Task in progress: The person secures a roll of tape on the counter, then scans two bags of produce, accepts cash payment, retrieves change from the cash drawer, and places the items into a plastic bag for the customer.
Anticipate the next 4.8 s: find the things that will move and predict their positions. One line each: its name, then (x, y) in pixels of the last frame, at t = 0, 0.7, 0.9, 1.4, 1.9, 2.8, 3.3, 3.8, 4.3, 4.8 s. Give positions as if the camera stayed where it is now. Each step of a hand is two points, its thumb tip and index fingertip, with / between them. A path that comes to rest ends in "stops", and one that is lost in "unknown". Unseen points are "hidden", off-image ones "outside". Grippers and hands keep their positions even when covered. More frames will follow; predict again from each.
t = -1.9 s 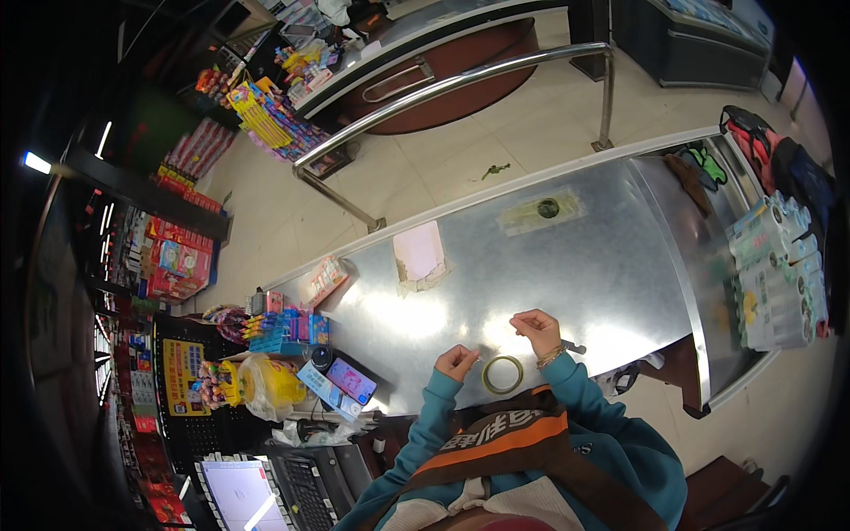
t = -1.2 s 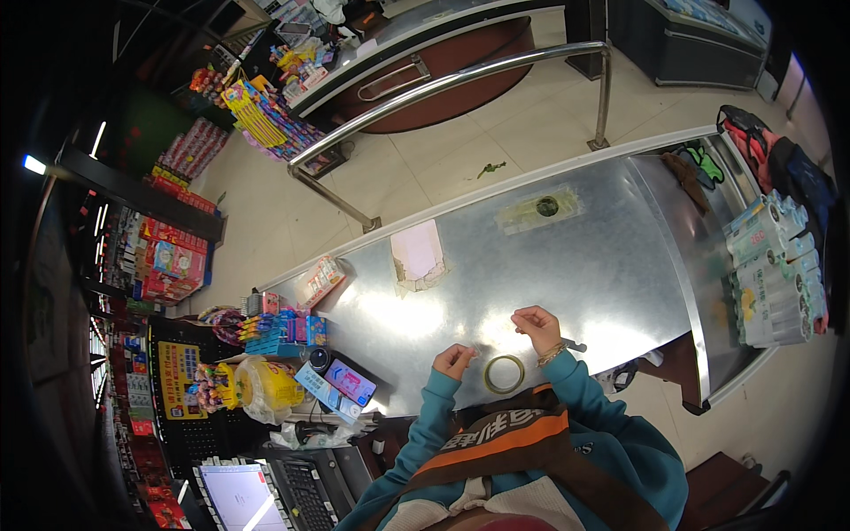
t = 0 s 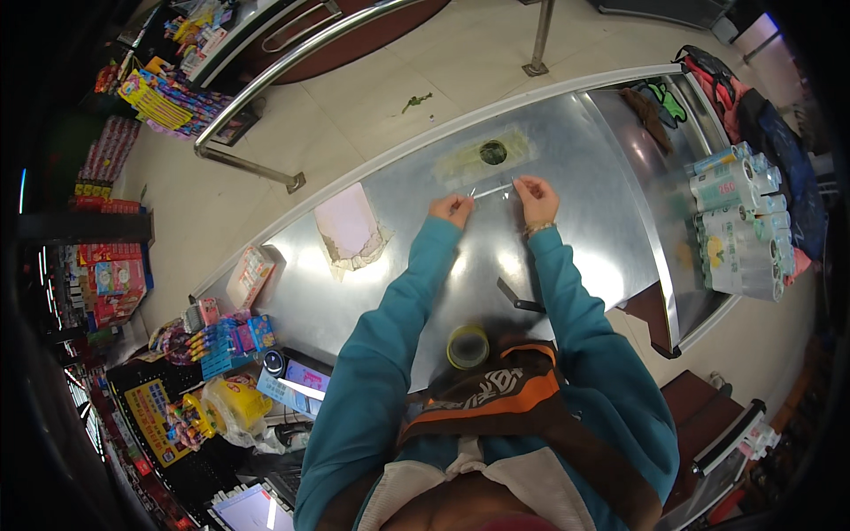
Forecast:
strip of clear tape: (491, 191) (488, 157) stops
left hand: (470, 199)/(468, 205) (471, 164)/(467, 165) (472, 164)/(467, 166) (474, 162)/(467, 164) (472, 164)/(466, 164) (494, 179)/(494, 152) (498, 180)/(499, 153) (500, 182)/(494, 149) (494, 180)/(486, 150) (492, 189)/(482, 160)
right hand: (515, 181)/(520, 177) (511, 144)/(512, 142) (512, 142)/(513, 139) (512, 142)/(514, 140) (513, 141)/(515, 141) (514, 142)/(516, 141) (514, 142)/(516, 140) (520, 140)/(530, 127) (481, 168)/(502, 138) (484, 177)/(499, 153)

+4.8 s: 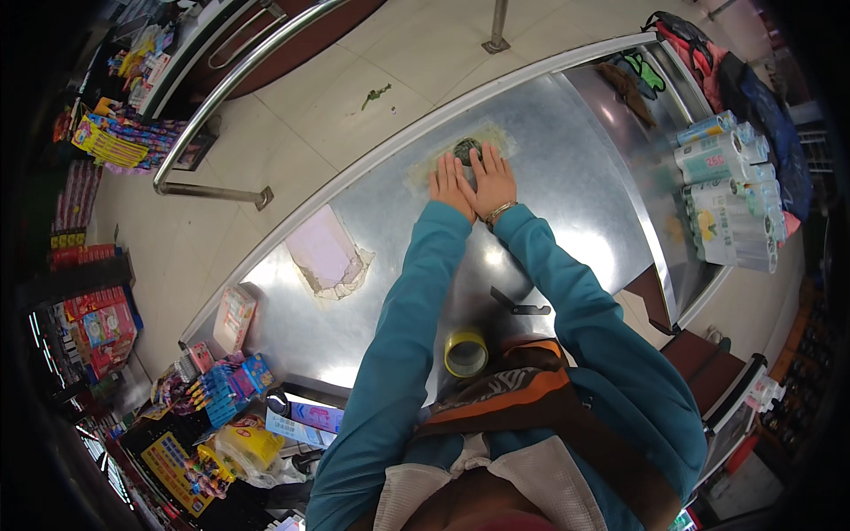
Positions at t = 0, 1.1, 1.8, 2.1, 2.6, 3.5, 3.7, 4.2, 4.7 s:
left hand: (471, 189)/(456, 159) (477, 197)/(459, 164) (476, 195)/(458, 163) (475, 195)/(458, 165) (471, 193)/(455, 164) (474, 194)/(457, 165) (473, 194)/(458, 165) (468, 193)/(457, 166) (482, 333)/(465, 305)
right hand: (461, 178)/(474, 150) (456, 173)/(457, 148) (458, 170)/(463, 150) (456, 173)/(462, 148) (454, 173)/(461, 158) (458, 171)/(463, 153) (457, 171)/(462, 146) (456, 168)/(462, 143) (480, 273)/(470, 244)

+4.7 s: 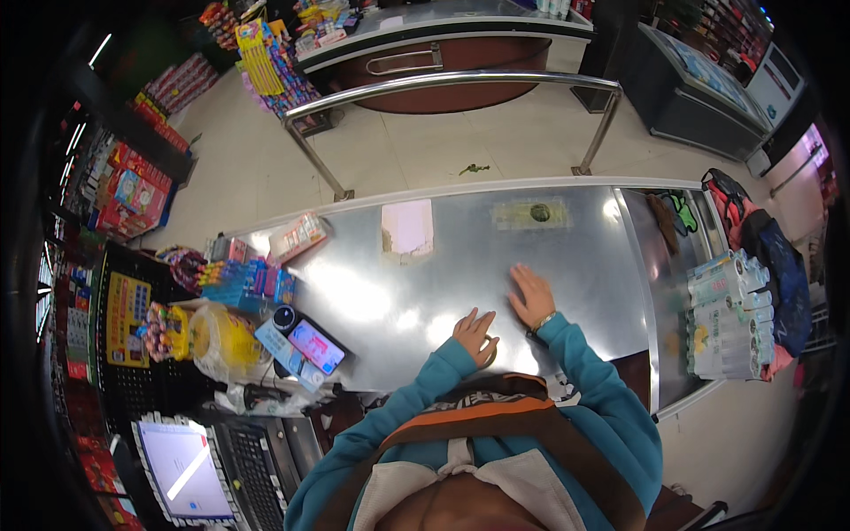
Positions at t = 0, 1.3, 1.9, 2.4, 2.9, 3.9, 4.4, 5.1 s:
yellow tape roll: (482, 353) (453, 352) (479, 365) (505, 360) (483, 350) (468, 343) (465, 343) (474, 359)
left hand: (496, 344)/(492, 316) (463, 366)/(445, 333) (477, 382)/(473, 363) (490, 387)/(483, 375) (481, 376)/(471, 366) (484, 373)/(478, 372) (483, 374)/(475, 372) (481, 372)/(466, 369)
right hand: (513, 298)/(516, 272) (488, 354)/(485, 341) (498, 360)/(498, 344) (520, 349)/(526, 336) (518, 362)/(522, 341) (506, 361)/(502, 349) (502, 361)/(503, 351) (500, 347)/(501, 345)

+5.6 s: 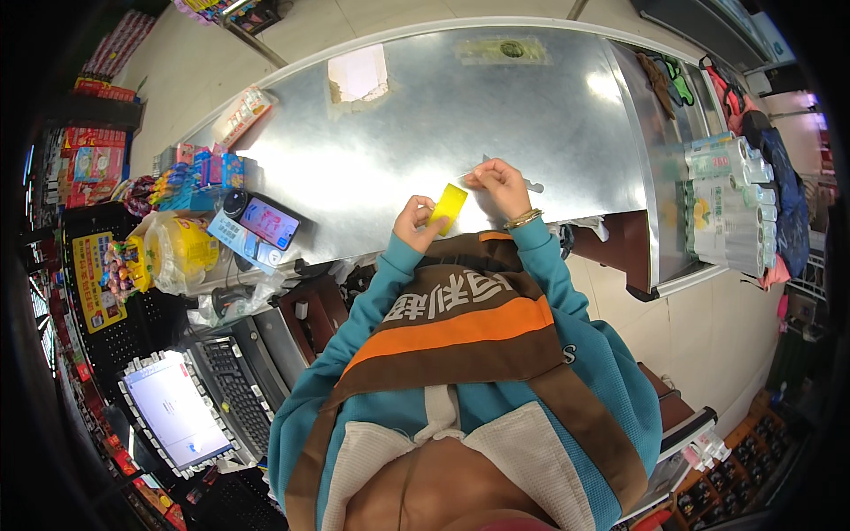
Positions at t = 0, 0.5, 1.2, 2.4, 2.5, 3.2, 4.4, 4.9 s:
yellow tape roll: (446, 208) (448, 217) (453, 222) (452, 226) (452, 226) (451, 233) (451, 232) (433, 234)
left hand: (445, 218)/(439, 209) (455, 211)/(459, 198) (456, 207)/(461, 207) (454, 206)/(458, 206) (455, 206)/(458, 206) (454, 212)/(462, 213) (457, 211)/(458, 209) (437, 211)/(443, 209)
right hand: (478, 170)/(474, 171) (466, 200)/(463, 197) (476, 201)/(473, 195) (471, 212)/(467, 205) (471, 212)/(467, 205) (469, 224)/(467, 214) (471, 217)/(472, 214) (452, 220)/(456, 221)

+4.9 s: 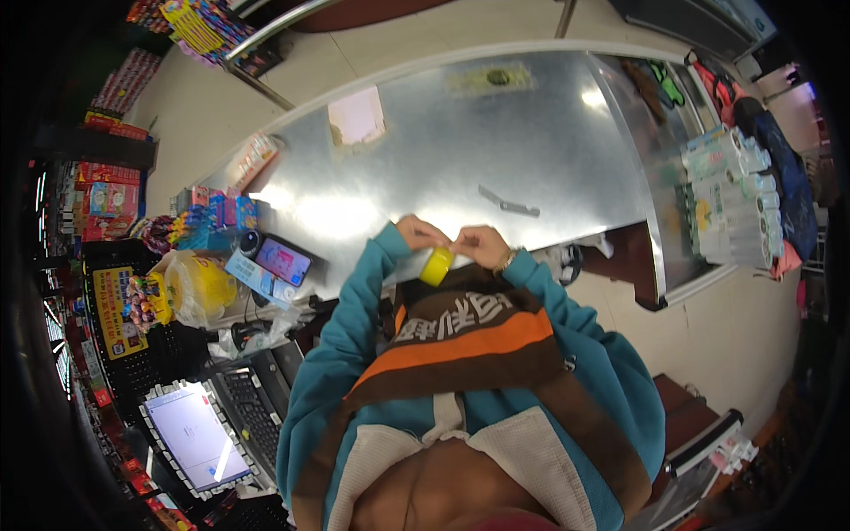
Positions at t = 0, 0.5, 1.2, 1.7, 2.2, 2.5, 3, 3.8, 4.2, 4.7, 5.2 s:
left hand: (438, 243)/(445, 241) (440, 231)/(448, 226) (452, 231)/(453, 230) (452, 232)/(453, 230) (451, 232)/(457, 228) (451, 232)/(456, 230) (446, 233)/(453, 230) stops
right hand: (454, 250)/(459, 251) (459, 243)/(460, 242) (461, 236)/(460, 232) stops

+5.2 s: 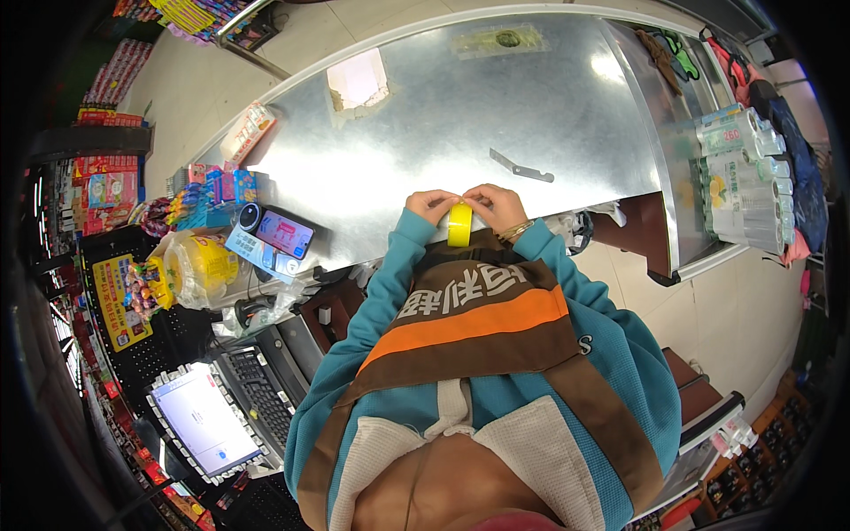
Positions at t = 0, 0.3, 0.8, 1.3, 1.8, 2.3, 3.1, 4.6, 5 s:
left hand: (455, 200)/(457, 200) (455, 202)/(456, 199) (454, 201)/(455, 198) (450, 204)/(452, 198) (450, 206)/(452, 200) (449, 204)/(448, 199) (440, 210)/(446, 204) (437, 222)/(448, 212) (446, 212)/(447, 207)

